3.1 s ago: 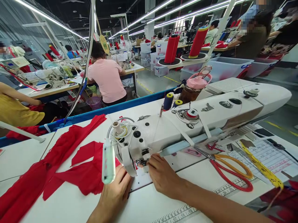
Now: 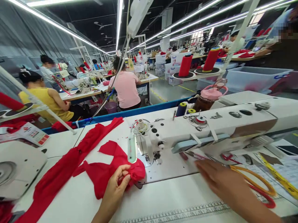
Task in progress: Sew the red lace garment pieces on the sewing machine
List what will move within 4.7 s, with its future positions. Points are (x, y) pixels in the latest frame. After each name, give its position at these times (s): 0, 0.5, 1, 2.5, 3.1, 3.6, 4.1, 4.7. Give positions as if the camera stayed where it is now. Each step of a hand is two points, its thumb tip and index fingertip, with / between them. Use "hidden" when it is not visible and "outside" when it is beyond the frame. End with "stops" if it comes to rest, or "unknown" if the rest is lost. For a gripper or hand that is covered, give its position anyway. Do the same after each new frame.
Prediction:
red lace bra garment: (112, 168) (113, 172) (113, 172) (112, 170) (114, 201) (153, 199) (154, 182) (150, 180)
scissors with red and orange handles: (249, 183) (223, 188) (197, 192) (230, 173) (238, 171) stops
left hand: (128, 173)/(131, 169) (124, 172)/(130, 174) (137, 180)/(136, 187) (125, 174)/(128, 175) (144, 204)/(136, 185) (103, 194)/(109, 179) (155, 204)/(154, 185) (141, 187)/(147, 176)

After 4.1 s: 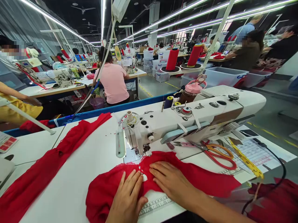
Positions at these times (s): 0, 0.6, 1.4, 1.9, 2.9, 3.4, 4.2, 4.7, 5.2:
left hand: (146, 194)/(144, 176) (132, 180)/(138, 168) (136, 166)/(136, 165) (133, 163)/(136, 167) (133, 180)/(137, 171) (131, 181)/(137, 170) (136, 179)/(137, 166) (137, 182)/(135, 165) (137, 182)/(134, 164)
right hand: (156, 174)/(148, 170) (144, 175)/(139, 167) (144, 177)/(139, 175) (142, 178)/(138, 177) (144, 175)/(142, 171) (143, 177)/(138, 169) (144, 177)/(139, 165) (145, 186)/(142, 163) (144, 186)/(142, 163)

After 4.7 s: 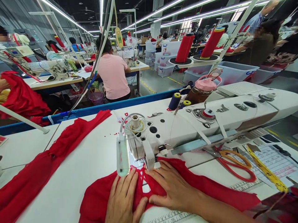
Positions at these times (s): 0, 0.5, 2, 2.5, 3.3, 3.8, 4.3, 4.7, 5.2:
red lace bra garment: (143, 183) (144, 183) (144, 185) (141, 189) (147, 186) (147, 186) (148, 183) (147, 187) (145, 183)
left hand: (140, 194)/(137, 174) (140, 194)/(137, 174) (141, 198)/(137, 174) outside/(149, 206) (140, 216)/(143, 205) (137, 202)/(144, 193) (140, 191)/(146, 181) (139, 187)/(141, 174) (143, 193)/(139, 172)
right hand: (150, 201)/(145, 172) (149, 201)/(145, 172) (150, 207)/(144, 173) (151, 189)/(138, 186) (169, 181)/(153, 175) (162, 188)/(151, 188) (158, 182)/(147, 178) (150, 189)/(143, 174) (152, 199)/(144, 171)

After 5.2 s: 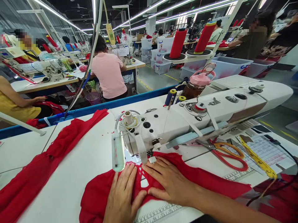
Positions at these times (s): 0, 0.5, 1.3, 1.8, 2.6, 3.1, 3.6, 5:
red lace bra garment: (142, 178) (143, 178) (143, 178) (143, 179) (143, 178) (143, 179) (145, 193) (139, 201)
left hand: (142, 187)/(137, 168) (141, 187)/(137, 168) (138, 187)/(142, 174) (136, 184)/(137, 168) (139, 186)/(136, 168) (138, 185)/(137, 169) (141, 194)/(148, 189) (144, 189)/(144, 186)
right hand: (150, 193)/(142, 167) (149, 193)/(142, 168) (149, 191)/(142, 167) (149, 192)/(142, 166) (150, 192)/(142, 168) (153, 178)/(145, 163) (158, 190)/(155, 189) (168, 170)/(165, 173)

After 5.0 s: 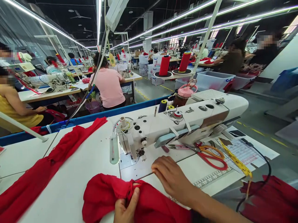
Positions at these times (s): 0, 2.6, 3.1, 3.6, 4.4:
red lace bra garment: (133, 198) (129, 210) hidden hidden (122, 205)
small pink thread snips: (178, 147) (175, 163) (137, 190) (139, 189) (137, 191)
left hand: (137, 186)/(138, 186) (117, 210)/(123, 201) unknown
right hand: (157, 167)/(155, 170) (169, 163)/(171, 163) (132, 196)/(134, 203) (133, 195)/(138, 200) (134, 195)/(136, 199)

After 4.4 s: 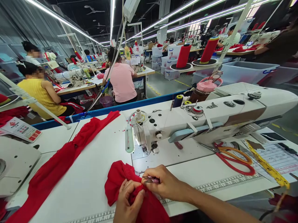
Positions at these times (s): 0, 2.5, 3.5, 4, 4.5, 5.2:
red lace bra garment: (135, 191) (154, 209) (148, 171) (148, 170) stops
small pink thread snips: (150, 180) (201, 150) stops
left hand: (144, 187)/(143, 192) (108, 190)/(107, 194) (143, 182)/(144, 167) (128, 194)/(132, 176) (130, 194)/(141, 185) (141, 179)/(149, 171)
right hand: (146, 183)/(148, 188) (211, 192)/(198, 194) (207, 173)/(187, 162) (160, 174)/(145, 168) (158, 173)/(148, 172) (156, 169)/(147, 166)

